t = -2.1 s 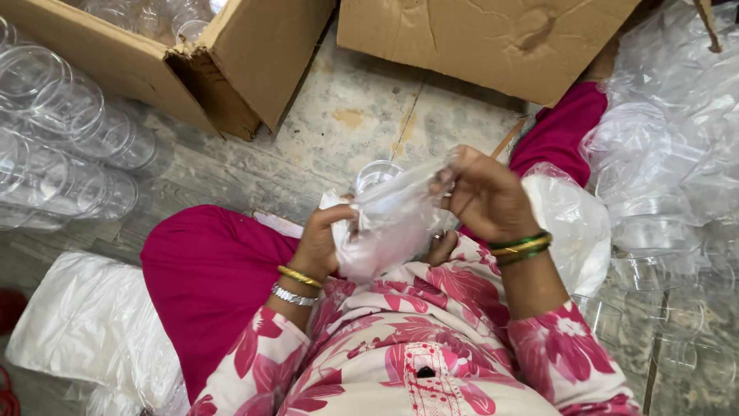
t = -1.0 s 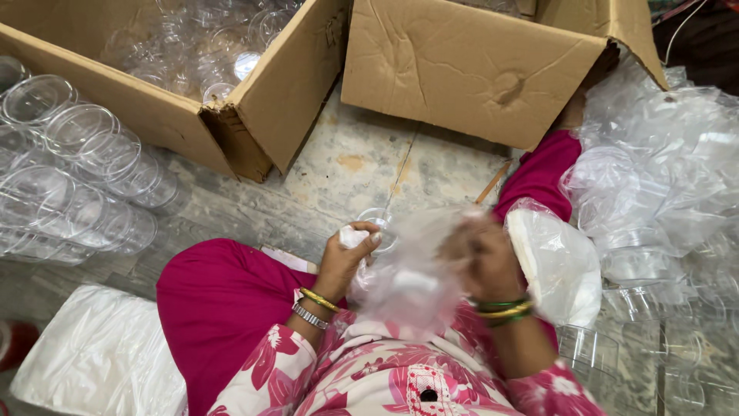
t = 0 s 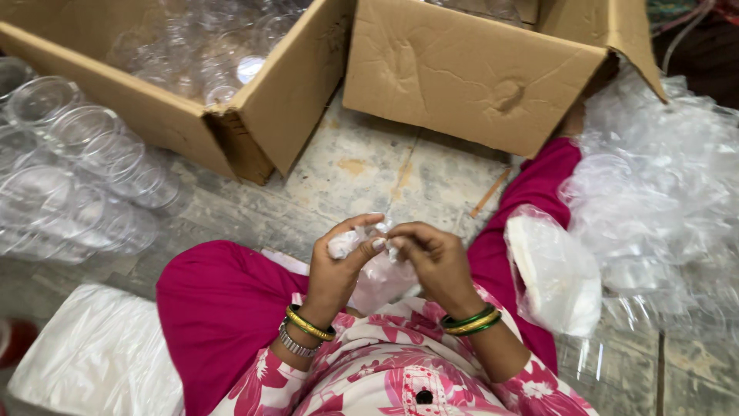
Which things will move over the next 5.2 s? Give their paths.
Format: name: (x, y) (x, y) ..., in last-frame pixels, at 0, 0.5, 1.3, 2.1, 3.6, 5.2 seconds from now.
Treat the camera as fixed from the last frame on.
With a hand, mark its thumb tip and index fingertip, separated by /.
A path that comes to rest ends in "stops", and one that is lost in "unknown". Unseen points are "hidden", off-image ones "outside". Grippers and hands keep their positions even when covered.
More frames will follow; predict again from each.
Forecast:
bunch of clear plastic bags: (375, 268) (354, 265) (348, 269) (345, 260) (353, 269) (339, 252)
clear plastic bag: hidden hidden hidden (362, 261) (372, 238) hidden
left hand: (380, 245)/(380, 221) (347, 239)/(347, 208) (335, 241)/(334, 218) (335, 225)/(333, 212) (337, 217)/(343, 221) (295, 237)/(293, 207)
right hand: (399, 242)/(394, 232) (377, 238)/(375, 233) (357, 233)/(357, 211) (379, 217)/(374, 217) (399, 176)/(398, 180) unknown

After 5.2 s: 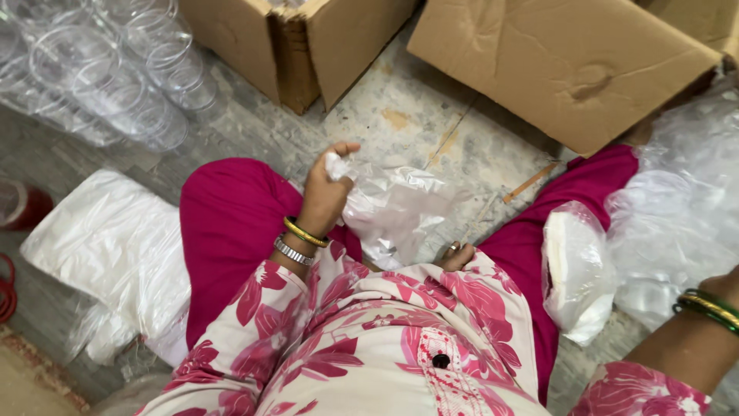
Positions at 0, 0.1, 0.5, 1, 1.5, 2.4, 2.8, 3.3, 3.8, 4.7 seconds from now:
bunch of clear plastic bags: (390, 208) (369, 195) (185, 175) (180, 138) (166, 150) (286, 163) (347, 157) (369, 164) (176, 175) (148, 146)
stack of clear plastic cups: (115, 90) (115, 90) (115, 90) (114, 75) (119, 85) (316, 119) (414, 107) (447, 94) (458, 98) (458, 98)
stack of clear plastic cups: (171, 52) (171, 52) (171, 52) (161, 27) (186, 48) (386, 130) (477, 128) (510, 130) (521, 137) (521, 137)
stack of clear plastic cups: (40, 92) (40, 92) (40, 92) (40, 92) (40, 92) (40, 92) (40, 92) (40, 92) (40, 92) (78, 99)
stack of clear plastic cups: (63, 14) (63, 14) (63, 14) (63, 14) (63, 14) (63, 14) (63, 14) (63, 14) (63, 14) (106, 33)
left hand: (349, 181)/(355, 149) (322, 176)/(327, 141) (123, 173)/(108, 151) (163, 119)/(121, 100) (159, 135)/(120, 106) (301, 153)/(309, 139) (391, 138)/(395, 99) (413, 139)/(411, 92) (156, 153)/(153, 154) (126, 116)/(88, 103)

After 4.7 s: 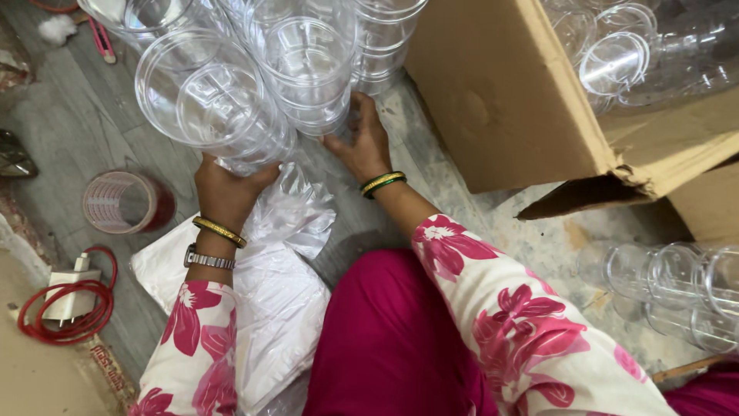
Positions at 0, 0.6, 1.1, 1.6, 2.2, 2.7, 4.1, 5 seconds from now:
bunch of clear plastic bags: (291, 210) (288, 210) (331, 255) (419, 276) (511, 297) (541, 317) (307, 194) (300, 204)
stack of clear plastic cups: (219, 106) (219, 110) (317, 170) (425, 227) (620, 297) (669, 291) (701, 310) (701, 310)
stack of clear plastic cups: (307, 67) (307, 64) (429, 170) (551, 312) (715, 382) outside outside outside
stack of clear plastic cups: (150, 17) (150, 17) (150, 17) hidden hidden hidden (234, 81) (252, 102)
stack of clear plastic cups: (381, 40) (381, 40) (381, 40) hidden hidden hidden (408, 60) (392, 96)
left hand: (278, 166)/(237, 130) (278, 170)/(252, 143) (345, 228)/(337, 181) (420, 262)/(444, 249) (567, 322)/(582, 299) (599, 315)/(619, 284) (291, 136)/(210, 91) (291, 170)/(276, 134)
right hand: (323, 140)/(354, 93) (312, 141)/(352, 88) (397, 228)/(417, 188) (492, 318)/(523, 292) (602, 354)/(622, 349) (631, 339)/(675, 344) (373, 95)/(428, 63) (375, 169)/(406, 113)

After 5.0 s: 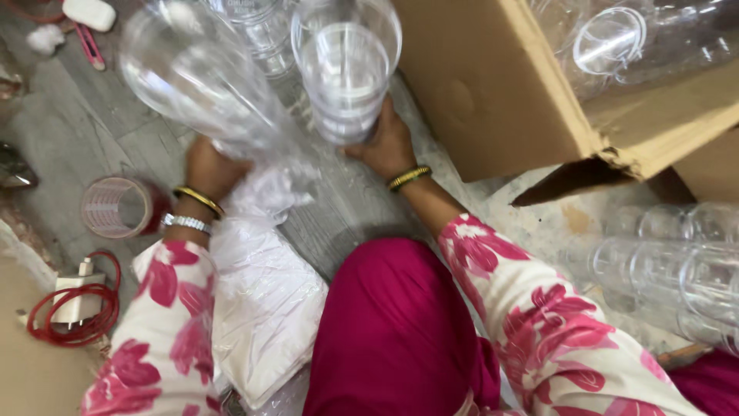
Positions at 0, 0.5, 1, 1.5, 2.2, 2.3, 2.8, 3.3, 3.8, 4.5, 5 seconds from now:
bunch of clear plastic bags: (271, 191) (337, 210) (406, 230) (475, 300) (514, 327) (515, 327) (523, 333) (423, 258) (311, 186) (310, 148) (306, 237)
stack of clear plastic cups: (208, 87) (405, 209) (571, 299) (688, 397) outside outside outside outside stops
stack of clear plastic cups: (346, 72) (501, 237) (658, 388) outside outside outside outside outside stops
stack of clear plastic cups: (263, 35) (263, 35) (263, 35) (263, 35) (263, 35) (263, 35) (263, 35) (263, 35) (263, 35) (258, 30) (307, 171)
stack of clear plastic cups: (317, 12) (317, 12) (317, 12) (317, 12) (317, 12) (317, 12) (317, 12) (317, 12) (317, 12) (327, 13) (416, 170)
left hand: (259, 157)/(242, 121) (376, 223)/(385, 203) (478, 288)/(488, 266) (552, 358)/(565, 298) (598, 376)/(615, 356) (605, 378)/(607, 347) (615, 373)/(606, 345) (402, 228)/(397, 219) (282, 140)/(232, 110) (289, 96)/(249, 62) (306, 206)/(308, 167)
right hand: (345, 151)/(372, 92) (441, 268)/(458, 234) (519, 344)/(554, 327) (575, 360)/(633, 375) (691, 344)/(734, 344) (706, 352)/(707, 333) (705, 370)/(695, 349) (574, 348)/(556, 328) (359, 133)/(387, 84) (326, 71)/(359, 3) (389, 222)/(414, 179)

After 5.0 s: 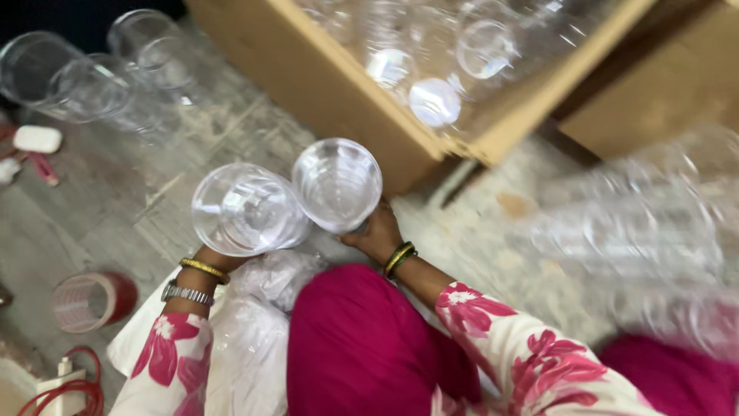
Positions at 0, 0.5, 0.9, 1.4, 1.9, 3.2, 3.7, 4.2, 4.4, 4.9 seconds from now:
bunch of clear plastic bags: (275, 275) (322, 256) (365, 239) (423, 293) outside outside outside outside outside outside
clear plastic bag: hidden hidden hidden hidden hidden hidden outside outside outside (630, 339)
stack of clear plastic cups: (248, 211) (380, 243) (501, 262) (604, 325) stops
stack of clear plastic cups: (337, 185) (471, 278) (559, 297) (548, 278) (663, 389) stops
left hand: (267, 246)/(262, 210) (346, 255)/(357, 231) (451, 272)/(461, 251) (456, 277)/(453, 253) outside outside outside outside (600, 379)/(587, 388) (591, 364)/(594, 359)
right hand: (338, 239)/(350, 195) (436, 304)/(461, 267) (503, 323)/(521, 306) (506, 325)/(549, 298) outside outside outside outside outside outside/(737, 395)

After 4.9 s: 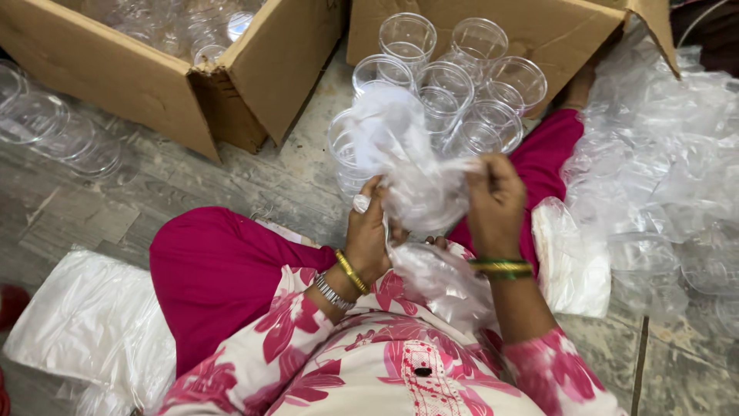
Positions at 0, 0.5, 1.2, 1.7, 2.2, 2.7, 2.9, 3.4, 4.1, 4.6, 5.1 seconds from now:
bunch of clear plastic bags: (436, 277) (387, 260) (426, 266) (435, 258) (431, 256) (386, 229) (387, 230) (383, 239) (390, 256) (363, 263) (387, 251)
clear plastic bag: (410, 168) (435, 269) (724, 150) outside hidden hidden hidden hidden hidden hidden hidden
clear plastic bag: hidden hidden hidden hidden hidden hidden hidden hidden (406, 256) (387, 247) (384, 222)
clear plastic cup: (418, 196) (440, 275) (723, 150) hidden hidden hidden hidden hidden hidden hidden hidden
left hand: (382, 191)/(388, 190) (398, 215)/(410, 225) (411, 223)/(419, 204) (410, 225)/(419, 211) (419, 228)/(423, 216) (383, 195)/(386, 175) (391, 207)/(385, 172) (390, 216)/(381, 207) (393, 221)/(380, 218) (339, 193)/(356, 218) (395, 197)/(404, 202)
right hand: (473, 166)/(469, 167) (489, 239)/(451, 226) (713, 184)/(718, 165) (570, 190)/(615, 173) (590, 191)/(610, 180) (408, 213)/(400, 202) (425, 217)/(415, 210) (420, 218)/(422, 198) (422, 223)/(424, 215) (457, 205)/(437, 215) (418, 175)/(423, 159)

